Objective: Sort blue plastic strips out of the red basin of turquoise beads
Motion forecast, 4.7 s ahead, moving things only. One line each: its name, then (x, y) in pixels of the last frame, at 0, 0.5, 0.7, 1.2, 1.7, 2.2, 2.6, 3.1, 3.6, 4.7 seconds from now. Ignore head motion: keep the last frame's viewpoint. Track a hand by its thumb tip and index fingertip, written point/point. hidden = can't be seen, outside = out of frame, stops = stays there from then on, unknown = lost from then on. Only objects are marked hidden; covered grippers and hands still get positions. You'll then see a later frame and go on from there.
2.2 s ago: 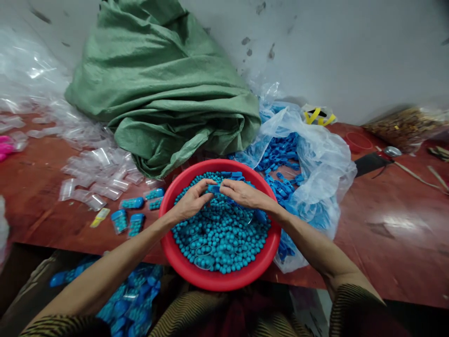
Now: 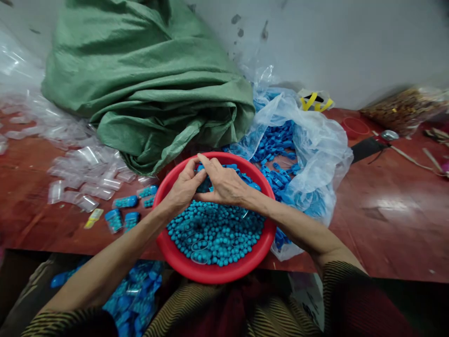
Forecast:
clear plastic bead container: (201, 180) (202, 186) (164, 197) (157, 208) (150, 220) (143, 231) stops
blue plastic cap: (201, 168) (199, 174) (166, 183) (159, 196) (153, 210) (146, 224) stops
clear plastic bead container: hidden hidden hidden (197, 202) (203, 192) (206, 196) (206, 195) (205, 192) (201, 198) (198, 187)
blue plastic cap: hidden hidden hidden hidden hidden hidden (229, 171) (209, 187) (204, 190) (196, 175)
left hand: (212, 169)/(211, 159) (210, 171)/(209, 166) (171, 185)/(171, 177) (198, 203)/(203, 193) (211, 192)/(211, 185) (213, 195)/(211, 191) (215, 197)/(214, 189) (213, 192)/(212, 180) (211, 190)/(208, 183) (210, 174)/(206, 166)
right hand: (195, 195)/(195, 154) (199, 197)/(194, 163) (212, 189)/(207, 175) (212, 205)/(206, 204) (232, 181)/(230, 183) (240, 195)/(236, 191) (226, 187)/(224, 181) (215, 189)/(214, 193) (215, 194)/(211, 195) (191, 197)/(194, 161)

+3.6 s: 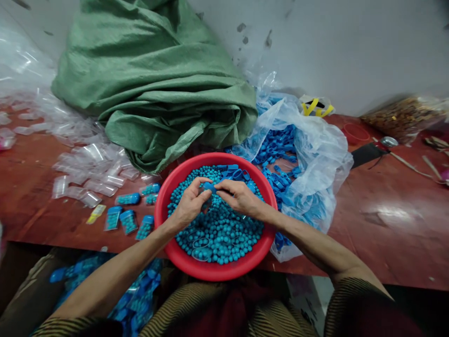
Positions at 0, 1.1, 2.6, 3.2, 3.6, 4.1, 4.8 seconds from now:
clear plastic bead container: (206, 193) (203, 182) (135, 231) stops
blue plastic cap: (208, 186) (201, 172) hidden hidden hidden (130, 241) (130, 241)
clear plastic bead container: hidden hidden (203, 190) (201, 189) (207, 187) (213, 194) (211, 195)
blue plastic cap: hidden hidden hidden (232, 177) (215, 184) (218, 190) (213, 189)
left hand: (214, 187)/(211, 181) (214, 171)/(210, 164) (210, 195)/(207, 185) (208, 194)/(206, 185) (214, 194)/(211, 179) (217, 199)/(219, 182) (218, 196)/(218, 183)
right hand: (218, 192)/(214, 192) (195, 193)/(199, 159) (223, 186)/(230, 183) (231, 180)/(231, 179) (218, 182)/(213, 185) (217, 192)/(226, 199) (216, 186)/(220, 197)

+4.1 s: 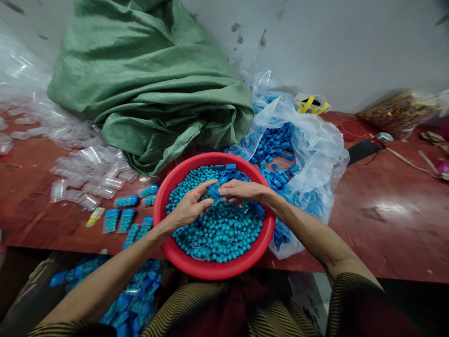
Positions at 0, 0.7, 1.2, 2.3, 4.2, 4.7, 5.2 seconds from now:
clear plastic bead container: (210, 195) (208, 196) (207, 198) (201, 184) (176, 192) (130, 217) (130, 217)
blue plastic cap: (215, 191) (210, 191) (208, 192) (202, 179) (178, 185) (136, 210) (136, 210)
clear plastic bead container: hidden hidden hidden hidden hidden (194, 220) (200, 213)
left hand: (214, 200)/(216, 182) (215, 196)/(215, 183) (212, 198)/(212, 184) (210, 188)/(207, 175) (186, 192)/(183, 183) (190, 222)/(199, 216) (196, 215)/(210, 212)
right hand: (214, 192)/(223, 200) (213, 187)/(217, 197) (212, 192)/(219, 202) (209, 182)/(215, 169) (196, 206)/(191, 177) (240, 177)/(234, 177) (229, 190)/(226, 189)

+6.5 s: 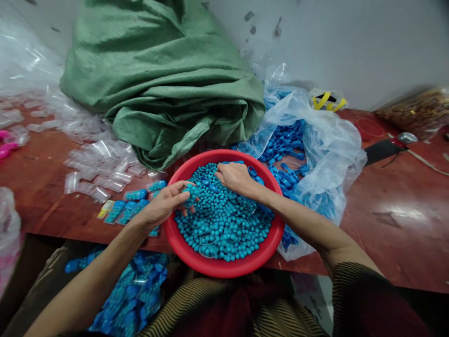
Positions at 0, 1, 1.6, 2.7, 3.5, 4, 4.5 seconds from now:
clear plastic bead container: (189, 194) (188, 191) (191, 192) (203, 188) (213, 189) (218, 189) (221, 189)
blue plastic cap: hidden hidden hidden (224, 172) (215, 184) (220, 184) (222, 184)
left hand: (194, 193)/(195, 188) (196, 192)/(194, 186) (198, 190)/(196, 187) (212, 190)/(208, 185) (219, 192)/(218, 181) (224, 194)/(220, 180) (227, 193)/(225, 176)
right hand: (216, 174)/(219, 174) (210, 174)/(209, 174) (203, 181)/(204, 184) (217, 183)/(216, 176) (220, 183)/(214, 184) (224, 186)/(217, 181) (227, 186)/(229, 186)

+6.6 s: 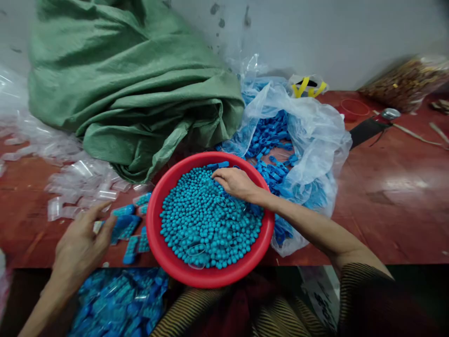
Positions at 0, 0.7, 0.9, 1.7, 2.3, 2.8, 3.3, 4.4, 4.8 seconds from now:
clear plastic bead container: hidden (198, 180) (200, 179) (186, 173) (190, 191) (189, 193) (190, 194) (196, 191) (198, 192)
blue plastic cap: hidden hidden hidden hidden hidden hidden (218, 180) (210, 181) (205, 185)
left hand: (123, 213)/(121, 205) (204, 187)/(207, 179) (207, 185)/(208, 180) (194, 175)/(191, 173) (201, 188)/(198, 188) (197, 191)/(196, 187) (200, 192)/(198, 188) (203, 192)/(202, 183) (204, 194)/(205, 181)
right hand: (214, 178)/(210, 179) (204, 181)/(201, 179) (208, 181)/(202, 177) (223, 169)/(222, 168) (209, 168)/(206, 169) (237, 169)/(240, 174) (222, 182)/(224, 179) (214, 185)/(209, 182) (212, 186)/(213, 191)

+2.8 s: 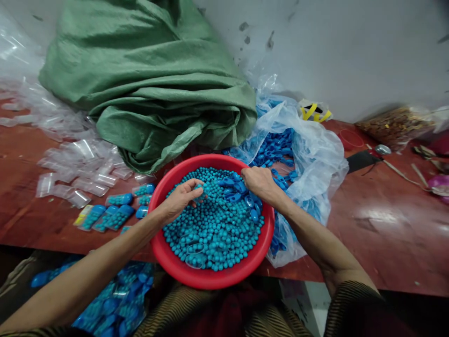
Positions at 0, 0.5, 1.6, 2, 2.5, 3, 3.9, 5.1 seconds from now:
clear plastic bead container: (199, 190) (198, 192) (205, 190) (207, 190) (212, 196) (213, 198) (205, 171) (126, 212)
blue plastic cap: hidden (224, 182) (221, 182) (216, 185) (215, 192) (215, 194) (204, 157) (132, 200)
left hand: (206, 190)/(203, 186) (208, 191)/(204, 188) (211, 192)/(209, 183) (212, 194)/(212, 181) (215, 201)/(217, 184) (218, 199)/(218, 191) (214, 158)/(211, 152) (133, 190)/(129, 177)
right hand: (243, 175)/(245, 180) (226, 185)/(227, 183) (222, 186)/(216, 183) (220, 188)/(219, 192) (220, 195)/(227, 205) (220, 201)/(227, 209) (193, 187)/(198, 147) (216, 186)/(210, 181)

